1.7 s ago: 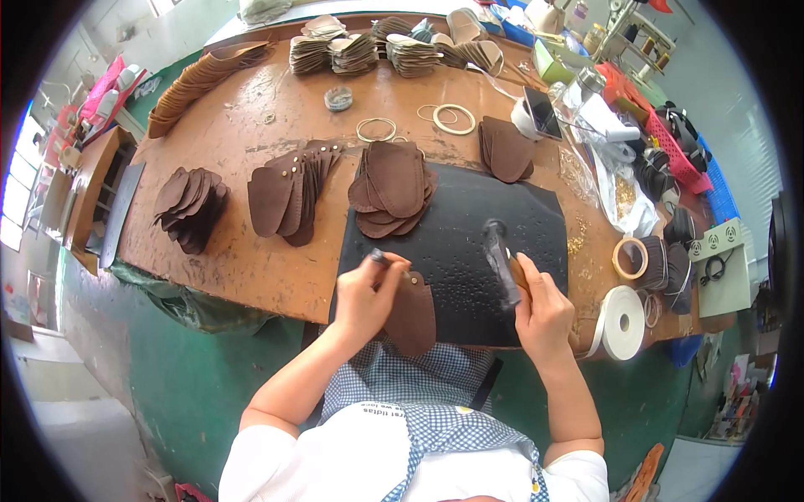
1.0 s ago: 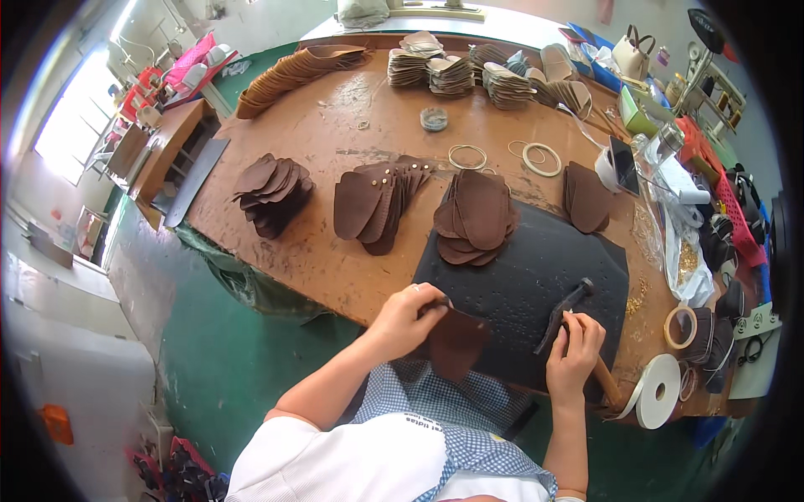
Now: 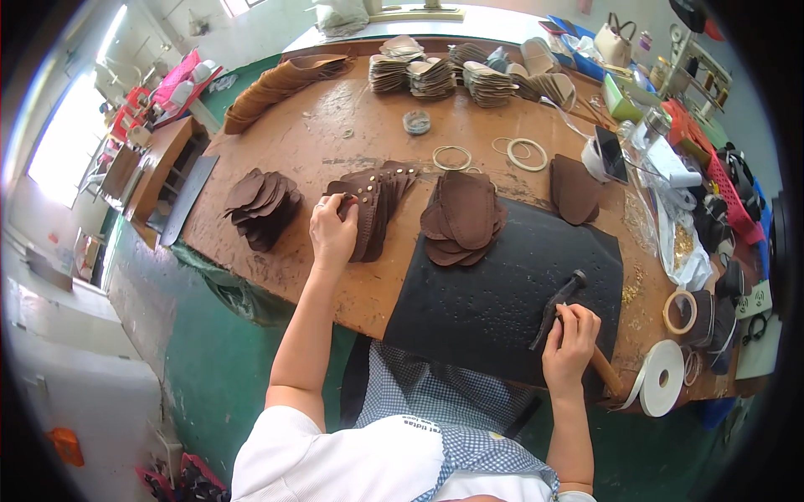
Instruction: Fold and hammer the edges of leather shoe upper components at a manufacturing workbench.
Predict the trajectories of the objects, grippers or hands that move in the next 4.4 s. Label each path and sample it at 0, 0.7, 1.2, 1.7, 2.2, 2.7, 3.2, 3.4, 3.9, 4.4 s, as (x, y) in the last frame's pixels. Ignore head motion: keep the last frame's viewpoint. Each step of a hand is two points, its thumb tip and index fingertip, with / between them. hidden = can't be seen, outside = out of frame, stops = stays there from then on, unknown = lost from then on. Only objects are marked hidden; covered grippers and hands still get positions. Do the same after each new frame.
metal rivet setting punch: (344, 205) (380, 206) (419, 209) (443, 296) (456, 292) (459, 296) (459, 310) (461, 315) (463, 305) (464, 306)
brown leather piece: (467, 211) (461, 211) (481, 257) (473, 333) (464, 331) (463, 333) (462, 340) (467, 342) stops
left hand: (351, 204)/(348, 198) (451, 189)/(437, 171) (447, 223)/(444, 216) (461, 307)/(456, 304) (471, 307)/(471, 300) (472, 308)/(475, 301) (475, 317)/(479, 310) (476, 324)/(481, 319) (479, 321)/(479, 314) (483, 320)/(478, 318)
right hand: (560, 322)/(562, 308) (609, 312)/(610, 305) (629, 295)/(631, 294) (634, 294)/(635, 290) (506, 310)/(500, 305) (488, 315)/(488, 308) (486, 318)/(493, 308) (487, 329)/(493, 318) (493, 325)/(493, 312) (486, 328)/(495, 306)

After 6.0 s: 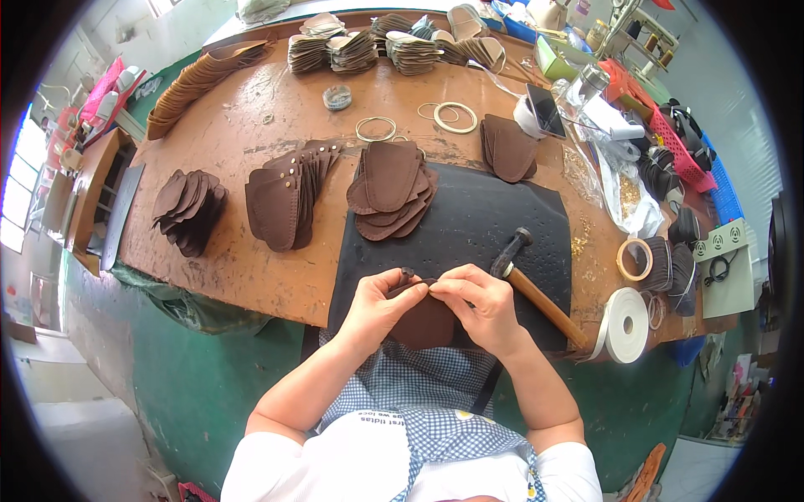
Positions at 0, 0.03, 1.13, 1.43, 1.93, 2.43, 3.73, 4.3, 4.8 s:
brown leather piece: (423, 316) (424, 316) (423, 322) (424, 317) (424, 317) (424, 323) (398, 286) stops
left hand: (423, 287)/(423, 286) (424, 287)/(424, 285) (426, 293)/(427, 288) (424, 291)/(425, 286) (426, 295)/(423, 290) (416, 301)/(410, 298) (396, 341)/(412, 319) (399, 347)/(414, 323) (393, 352)/(417, 325)
right hand: (440, 293)/(436, 284) (440, 292)/(437, 284) (442, 297)/(438, 289) (442, 297)/(442, 270) (438, 294)/(440, 275) (426, 304)/(431, 279) (586, 218)/(588, 214) (425, 316)/(425, 313) (424, 314)/(425, 308)

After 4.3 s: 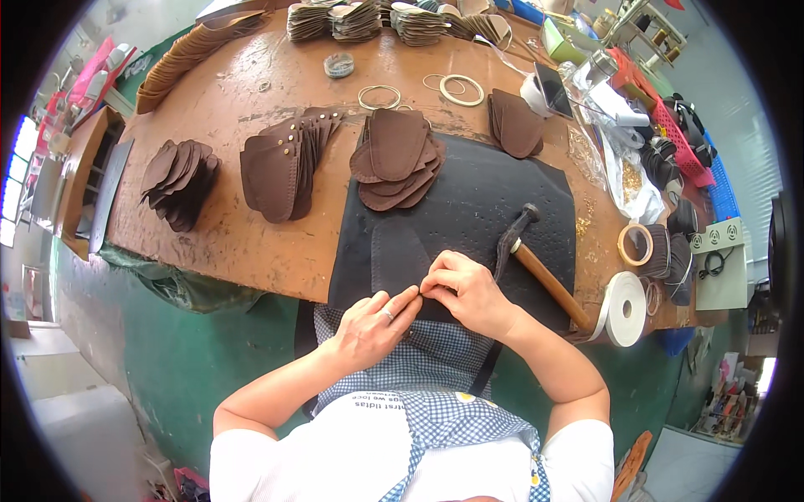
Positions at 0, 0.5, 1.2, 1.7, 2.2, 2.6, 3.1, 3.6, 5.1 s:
hammer with wooden handle: (531, 264) (531, 264) (531, 264) (531, 264) (531, 264) (531, 264) (529, 259) (503, 289) (500, 284)
metal rivet setting punch: hidden hidden hidden (374, 346) (358, 349) (378, 277) (373, 254) (387, 258) (417, 270)
brown leather piece: (398, 261) (399, 258) (400, 262) (401, 278) (417, 333) (407, 305) stops
small gold rivet: hidden hidden hidden hidden (427, 325) (414, 276) stops
left hand: (400, 323)/(417, 298) (394, 329)/(420, 300) (396, 318)/(407, 294) (372, 327)/(391, 313) (377, 313)/(391, 310) (382, 278)/(382, 269) (380, 254)/(385, 248) (403, 267)/(403, 259) (419, 276)/(415, 270)
right hand: (428, 291)/(429, 288) (428, 289)/(429, 282) (433, 289)/(432, 279) (509, 276)/(505, 272) unknown

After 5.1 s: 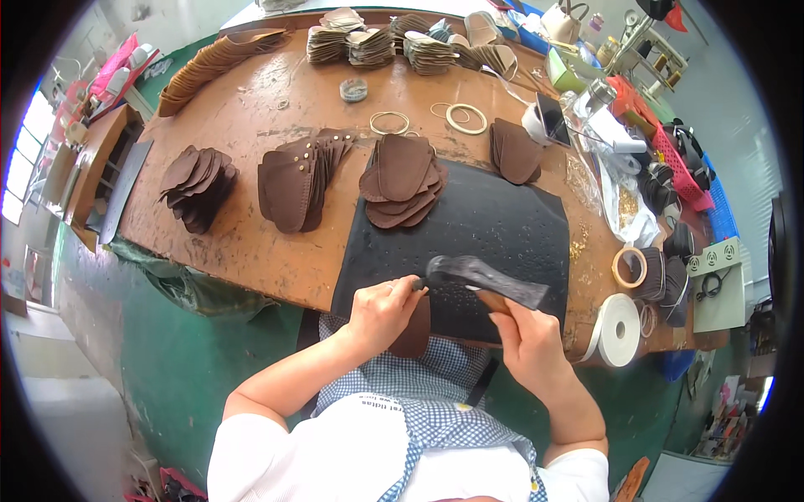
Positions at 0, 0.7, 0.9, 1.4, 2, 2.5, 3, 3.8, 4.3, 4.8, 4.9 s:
hammer with wooden handle: (492, 297) (519, 288) stops
metal rivet setting punch: (417, 285) (390, 313) (384, 326) (252, 176) (298, 181) (353, 189) (358, 266) (391, 268) (402, 283) (408, 292) (403, 286)
brown leather piece: (411, 325) (413, 324) (408, 319) (292, 191) (283, 182) stops
brown leather piece: (402, 167) (402, 167) (402, 167) (402, 167) (398, 170) (419, 236) (398, 303) (412, 302) (418, 308) (422, 319) (418, 325)
left hand: (418, 291)/(415, 284) (403, 317)/(402, 300) (375, 327)/(398, 310) (283, 172)/(278, 164) (400, 154)/(389, 134) (391, 201)/(390, 188) (386, 276)/(382, 274) (413, 277)/(415, 272) (422, 289)/(425, 277) (427, 302)/(431, 287) (426, 298)/(426, 289)
right hand: (495, 314)/(493, 288) (507, 286)/(511, 272) (507, 281)/(511, 266) (502, 286)/(509, 270) (512, 280)/(519, 272) (580, 250)/(584, 245) (585, 247)/(584, 241) (444, 281)/(442, 273) (434, 288)/(440, 272) (438, 300)/(444, 291) (432, 298)/(438, 290)

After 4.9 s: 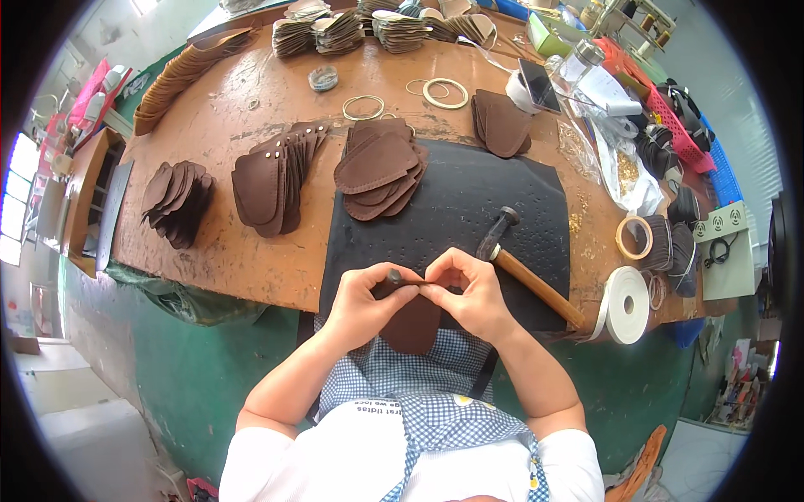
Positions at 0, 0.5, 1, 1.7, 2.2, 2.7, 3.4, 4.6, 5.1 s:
metal rivet setting punch: (389, 281) (386, 265) (385, 271) (390, 271) (389, 273) (385, 278) hidden (385, 314) (384, 317)
brown leather piece: (410, 320) (407, 311) (410, 313) (406, 314) (402, 320) (407, 316) (378, 264) stops
left hand: (415, 291)/(415, 281) (410, 276)/(410, 270) (413, 288)/(412, 277) (412, 289)/(406, 285) (410, 293)/(406, 289) (407, 298)/(398, 295) (378, 307)/(394, 297) (381, 328)/(404, 301) (381, 331)/(404, 303)
right hand: (421, 290)/(427, 281) (424, 283)/(425, 259) (425, 281)/(427, 261) (419, 291)/(424, 271) (420, 291)/(423, 266) (417, 297)/(420, 268) (585, 212)/(586, 213) (595, 211)/(596, 214) (434, 291)/(428, 283)

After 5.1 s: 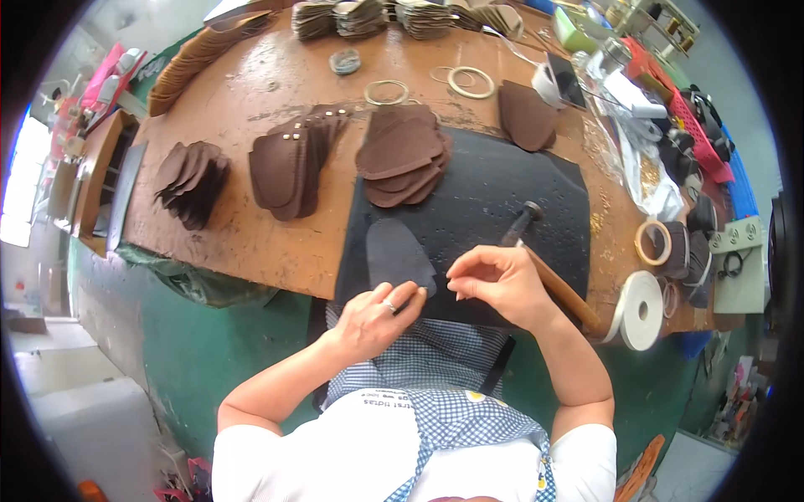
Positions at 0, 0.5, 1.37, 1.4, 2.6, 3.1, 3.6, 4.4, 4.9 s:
hammer with wooden handle: (535, 262) (535, 262) (535, 262) (535, 262) (535, 262) (536, 263) (544, 288) (487, 297) (487, 297)
metal rivet setting punch: (402, 306) (404, 306) (400, 308) (399, 306) (355, 351) (375, 272) (352, 239) (414, 263) (412, 265)
brown leather piece: (398, 257) (399, 255) (398, 255) (397, 254) (405, 319) (413, 294) (415, 300) stops
left hand: (398, 320)/(423, 293) (400, 319)/(424, 292) (398, 321)/(422, 298) (398, 320)/(421, 298) (367, 329)/(387, 320) (392, 268)/(389, 254) (364, 245)/(370, 241) (413, 268)/(417, 256) (414, 270)/(416, 258)
right hand: (456, 283)/(450, 275) (441, 284)/(438, 283) (429, 285)/(433, 278) (428, 285)/(432, 277) (550, 266)/(549, 261) (547, 277)/(553, 266) (539, 301)/(545, 294) (489, 315)/(496, 305) (488, 315)/(492, 292)

